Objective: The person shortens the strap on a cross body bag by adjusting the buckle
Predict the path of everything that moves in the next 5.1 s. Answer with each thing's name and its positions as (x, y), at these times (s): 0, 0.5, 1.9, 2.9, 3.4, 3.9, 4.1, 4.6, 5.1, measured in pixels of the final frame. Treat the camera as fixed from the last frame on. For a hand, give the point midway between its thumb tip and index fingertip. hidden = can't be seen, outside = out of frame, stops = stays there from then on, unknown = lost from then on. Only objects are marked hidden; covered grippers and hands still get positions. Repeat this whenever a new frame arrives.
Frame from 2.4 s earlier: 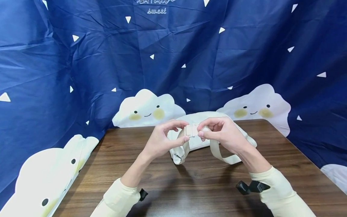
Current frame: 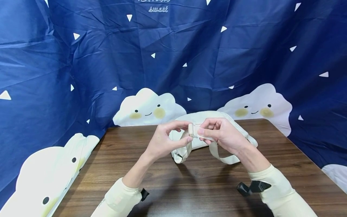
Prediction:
left hand: (195, 132) (193, 130) (199, 134) (193, 136) (187, 134) (195, 136) (200, 135) (196, 136) (197, 138)
right hand: (203, 133) (203, 131) (203, 135) (214, 129) (220, 126) (214, 131) (205, 134) (206, 138) (206, 138)

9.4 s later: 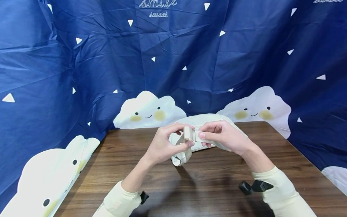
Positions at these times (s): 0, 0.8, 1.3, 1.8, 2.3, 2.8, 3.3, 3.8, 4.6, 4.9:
left hand: (196, 137) (195, 137) (197, 138) (198, 144) (197, 138) (190, 136) (178, 135) (199, 138) stops
right hand: (204, 137) (206, 137) (202, 138) (207, 140) (210, 133) (215, 130) (224, 126) (205, 135) (203, 139) (203, 139)

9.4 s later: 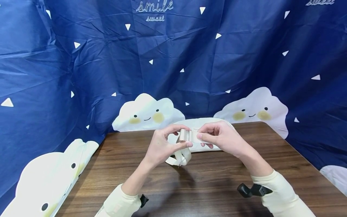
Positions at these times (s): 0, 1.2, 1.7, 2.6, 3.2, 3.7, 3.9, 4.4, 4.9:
right hand: (202, 138) (198, 138) (198, 139) (196, 139) (199, 138) (203, 135) (207, 131) (202, 134) (198, 137)

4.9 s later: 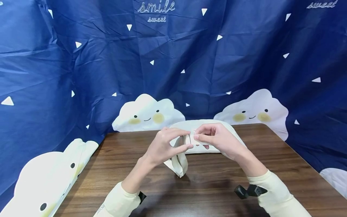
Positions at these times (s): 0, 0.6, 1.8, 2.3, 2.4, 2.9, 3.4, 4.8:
right hand: (198, 138) (198, 140) (200, 134) (198, 133) (198, 132) (202, 135) (200, 137) (207, 138)

